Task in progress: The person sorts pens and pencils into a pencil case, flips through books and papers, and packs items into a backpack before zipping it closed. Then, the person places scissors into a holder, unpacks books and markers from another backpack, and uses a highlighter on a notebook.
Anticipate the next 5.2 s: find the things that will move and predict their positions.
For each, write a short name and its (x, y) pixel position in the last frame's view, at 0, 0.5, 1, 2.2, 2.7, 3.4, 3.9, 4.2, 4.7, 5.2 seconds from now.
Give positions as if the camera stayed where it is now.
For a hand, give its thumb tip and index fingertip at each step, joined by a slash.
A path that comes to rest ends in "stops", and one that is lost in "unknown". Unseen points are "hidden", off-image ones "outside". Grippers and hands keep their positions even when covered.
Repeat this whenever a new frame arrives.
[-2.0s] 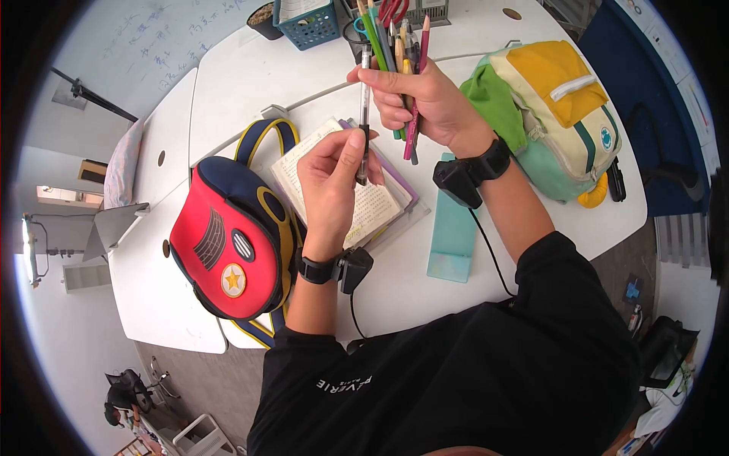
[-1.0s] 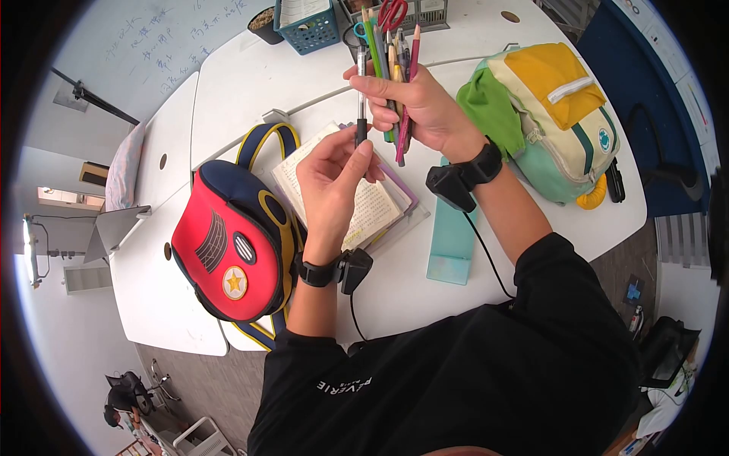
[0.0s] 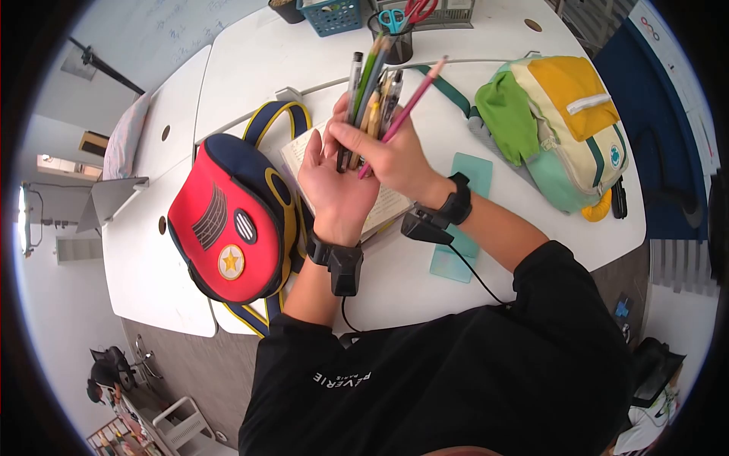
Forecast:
bunch of pens and pencils: (374, 114) (374, 99) (384, 106) (365, 107) (406, 134) (510, 141) (519, 156) (517, 160) (501, 171) (506, 168)
translucent teal pencil case: (462, 219) (462, 219) (462, 219) (462, 219) (462, 219) (462, 219) (467, 218) (464, 195) (462, 191) (469, 191)
left hand: (317, 127)/(346, 103) (320, 126)/(349, 110) (330, 126)/(361, 100) (328, 126)/(340, 135) (338, 128)/(352, 148) (447, 211)/(444, 186) (484, 236)/(469, 185) (480, 201)/(451, 152) (487, 194)/(447, 154) (485, 215)/(456, 165)
right hand: (341, 123)/(341, 111) (344, 110)/(338, 96) (335, 119)/(357, 123) (323, 131)/(322, 110) (366, 117)/(368, 117) (488, 159)/(485, 151) (498, 164)/(495, 156) (498, 169)/(493, 162) (487, 180)/(481, 171) (489, 179)/(491, 180)

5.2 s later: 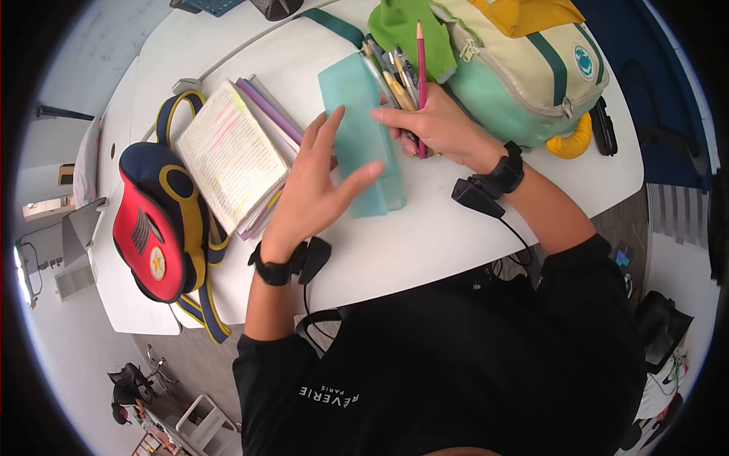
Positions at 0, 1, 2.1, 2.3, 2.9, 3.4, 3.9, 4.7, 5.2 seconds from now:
bunch of pens and pencils: (404, 96) (398, 100) (388, 122) (396, 114) (407, 88) (387, 113) (386, 111) (233, 158) (221, 197)
translucent teal pencil case: (363, 137) (349, 138) (352, 172) (357, 162) (364, 155) (368, 156) (368, 153) (374, 148) (374, 148)
teal-green pencil: hidden hidden hidden hidden hidden hidden hidden (216, 141) (206, 177)
left hand: (378, 166)/(333, 109) (380, 164)/(326, 97) (352, 150)/(330, 159) (335, 148)/(319, 154) (298, 159)/(294, 137) (306, 155)/(299, 136) (296, 173)/(295, 159) (233, 177)/(237, 128) (195, 173)/(220, 134)
right hand: (375, 115)/(388, 116) (365, 128)/(382, 118) (359, 146)/(360, 127) (365, 139)/(363, 120) (379, 119)/(373, 91) (364, 129)/(354, 116) (364, 133)/(354, 118) (280, 153)/(231, 111) (243, 222)/(196, 161)

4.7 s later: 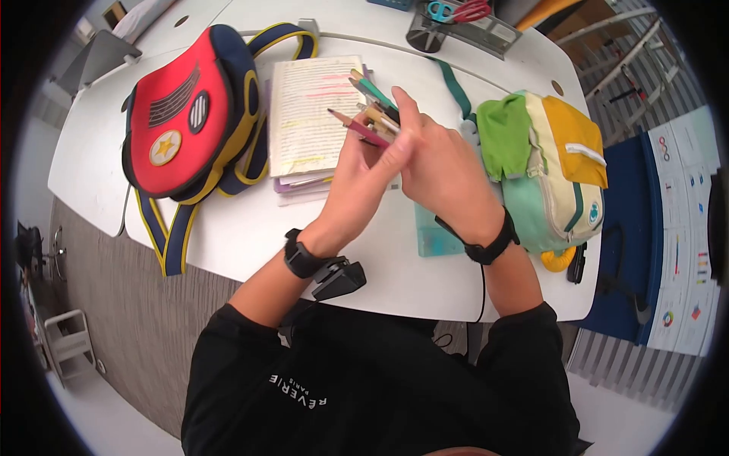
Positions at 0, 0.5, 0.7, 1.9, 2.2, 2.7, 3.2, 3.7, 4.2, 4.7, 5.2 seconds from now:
bunch of pens and pencils: (382, 123) (338, 140) (349, 149) (369, 155) (372, 158) (372, 158) (376, 164) (401, 179) (380, 168) stops
teal-green pencil: (382, 99) (343, 114) (354, 119) (460, 159) (440, 175) (433, 186) hidden hidden hidden (421, 183) (421, 183)
lime-green pencil: hidden hidden hidden (382, 143) (384, 143) (383, 147) (389, 152) (419, 170) (480, 138) (429, 181) (425, 183)
grey pencil: hidden hidden hidden hidden hidden hidden hidden (414, 173) (394, 162) hidden hidden
left hand: (413, 141)/(400, 107) (327, 102)/(377, 96) (332, 103)/(368, 95) (381, 120)/(393, 131) (382, 121)/(393, 130) (382, 122)/(393, 131) (384, 124)/(404, 134) (425, 156)/(436, 172) (390, 128)/(408, 143) stops
right hand: (408, 150)/(405, 92) (353, 175)/(355, 96) (351, 157)/(360, 86) (469, 122)/(468, 120) (441, 144)/(447, 153) (432, 145)/(437, 154) (457, 124)/(452, 125) (433, 143)/(430, 147) (497, 105)/(488, 110) (436, 153)/(443, 159) (445, 163)/(442, 164)

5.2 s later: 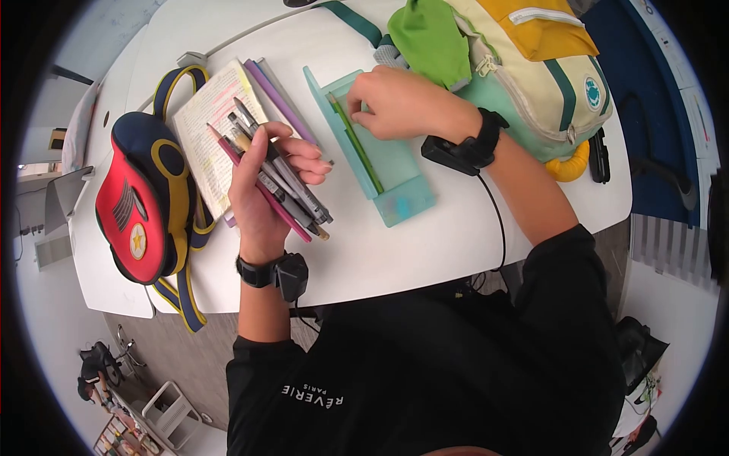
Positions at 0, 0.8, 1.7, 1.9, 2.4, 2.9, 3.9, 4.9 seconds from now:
bunch of pens and pencils: (273, 174) (288, 187) (271, 180) stops
grey pencil: hidden (298, 168) (370, 124) (371, 129) (368, 135) (366, 138) stops
left hand: (251, 134)/(286, 129) (283, 145)/(335, 148) (250, 139)/(281, 140) (250, 137)/(281, 140) (249, 138)/(281, 140) (250, 137)/(280, 139) (252, 136)/(281, 139) (248, 138)/(275, 140)
right hand: (366, 113)/(367, 113) (297, 128)/(304, 126) (354, 92)/(369, 92) (361, 96)/(379, 98) (356, 104)/(372, 102) (355, 113)/(366, 106) (362, 123)/(371, 115) (350, 107)/(361, 100)

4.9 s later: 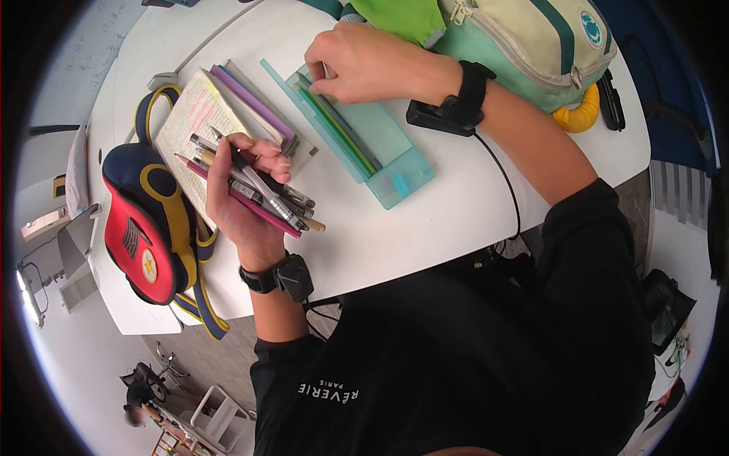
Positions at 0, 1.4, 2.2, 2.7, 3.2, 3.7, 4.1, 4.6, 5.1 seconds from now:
bunch of pens and pencils: (251, 185) (251, 185) (250, 186) (248, 185) (247, 184) (247, 185) (249, 190) (282, 179) (268, 167)
grey pencil: (341, 121) (359, 102) (366, 101) (367, 100) (367, 100) (376, 107) (377, 107) (367, 105) (366, 106)
left hand: (214, 149)/(242, 144) (216, 148)/(242, 144) (217, 146)/(243, 142) (216, 147)/(242, 143) (211, 151)/(238, 143) (214, 150)/(241, 141) (241, 148)/(274, 139) (314, 154)/(322, 146) (291, 142)/(291, 141)
right hand: (318, 88)/(331, 78) (341, 76)/(358, 65) (349, 72)/(354, 59) (333, 34)/(328, 25) (342, 67)/(360, 56) (348, 70)/(366, 67) (348, 72)/(373, 70) (345, 69)/(369, 71) (351, 68)/(367, 62)

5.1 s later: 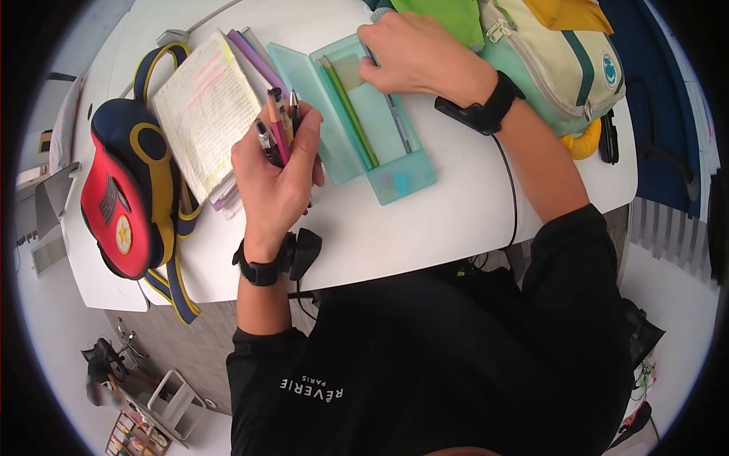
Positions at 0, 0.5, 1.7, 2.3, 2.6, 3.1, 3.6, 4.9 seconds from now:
grey pencil: (388, 99) (378, 78) (383, 85) (387, 92) (389, 91) stops
right hand: (381, 59)/(397, 56) (364, 43)/(384, 43) (372, 51)/(382, 48) (377, 58)/(389, 56) (373, 58)/(388, 55) (368, 49)/(395, 48) (378, 48)/(389, 47) (372, 52)/(398, 54)

